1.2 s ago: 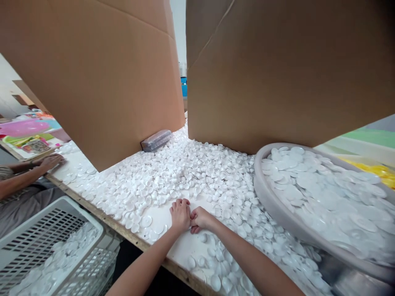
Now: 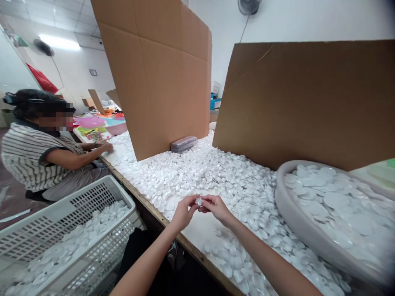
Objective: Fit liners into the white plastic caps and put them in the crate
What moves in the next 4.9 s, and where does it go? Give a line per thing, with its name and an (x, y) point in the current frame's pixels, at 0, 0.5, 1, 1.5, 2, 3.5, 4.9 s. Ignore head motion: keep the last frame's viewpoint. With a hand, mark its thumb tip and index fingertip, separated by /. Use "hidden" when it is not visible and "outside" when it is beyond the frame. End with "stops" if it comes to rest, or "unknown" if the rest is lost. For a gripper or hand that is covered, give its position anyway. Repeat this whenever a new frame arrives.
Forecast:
white plastic cap: (199, 201) (199, 206) (206, 213) hidden hidden hidden hidden
left hand: (197, 207)/(198, 195) (198, 209)/(199, 198) (203, 221)/(203, 205) (181, 213)/(181, 209) (203, 217)/(202, 215) (122, 190)/(117, 189) (206, 199)/(204, 199)
right hand: (202, 200)/(199, 200) (203, 204)/(201, 204) (210, 206)/(208, 211) (204, 213)/(206, 217) (205, 217)/(203, 218) (212, 198)/(210, 196) (205, 212)/(205, 212)

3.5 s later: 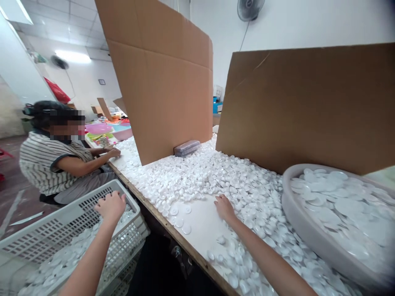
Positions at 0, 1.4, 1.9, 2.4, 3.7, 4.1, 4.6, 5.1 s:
left hand: (128, 193)/(123, 192) (210, 203)/(208, 203) (210, 202)/(210, 202) (138, 190)/(135, 190) (203, 214)/(200, 212) (208, 216)/(204, 214) (210, 206)/(208, 206) (211, 206)/(209, 207)
right hand: (217, 201)/(215, 199) (209, 216)/(209, 216) (208, 216)/(209, 217) (216, 198)/(216, 192) (209, 212)/(207, 216) (208, 219)/(207, 216) stops

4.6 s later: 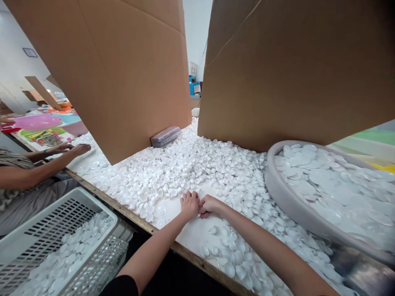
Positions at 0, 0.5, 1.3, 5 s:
left hand: (198, 199)/(196, 198) (200, 199)/(197, 200) (168, 198)/(168, 193) (169, 198)/(169, 189)
right hand: (199, 213)/(200, 211) (198, 214)/(199, 213) (200, 201)/(197, 195) (203, 194)/(202, 183)

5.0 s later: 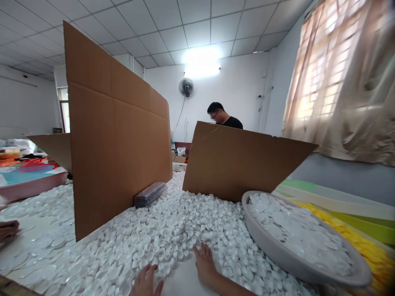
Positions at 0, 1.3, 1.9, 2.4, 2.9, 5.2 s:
white plastic cap: hidden hidden (183, 295) outside hidden hidden
left hand: (162, 280)/(161, 263) outside/(145, 289) outside/(180, 295) outside (187, 282)/(185, 281) unknown
right hand: (199, 264)/(195, 247) outside (189, 286)/(184, 291) outside outside (187, 276)/(185, 261)

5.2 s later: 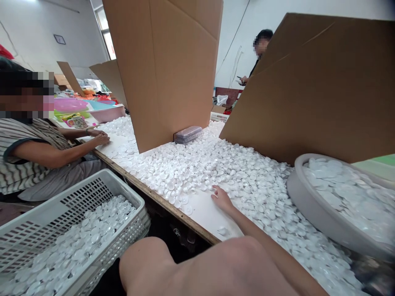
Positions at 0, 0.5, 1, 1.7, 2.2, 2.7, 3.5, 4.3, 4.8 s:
right hand: (214, 196)/(213, 188) (213, 194)/(212, 184) (211, 197)/(209, 191) (218, 195)/(216, 198) (215, 200)/(214, 197) (215, 200)/(216, 200) (215, 202)/(216, 200) (227, 190)/(223, 186) (225, 200)/(224, 207)

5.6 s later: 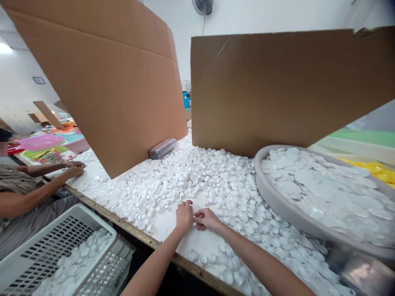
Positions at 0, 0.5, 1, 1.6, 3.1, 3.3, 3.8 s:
left hand: (191, 208)/(192, 205) (191, 208)/(193, 205) (190, 210)/(190, 210) (143, 205)/(137, 201) (160, 221)/(157, 220) (164, 219)/(162, 212) (187, 230)/(188, 221)
right hand: (193, 219)/(194, 218) (193, 219)/(196, 220) (194, 224)/(192, 225) (199, 239)/(195, 238) (200, 219)/(197, 219) (191, 222)/(187, 219) (203, 267)/(200, 261)

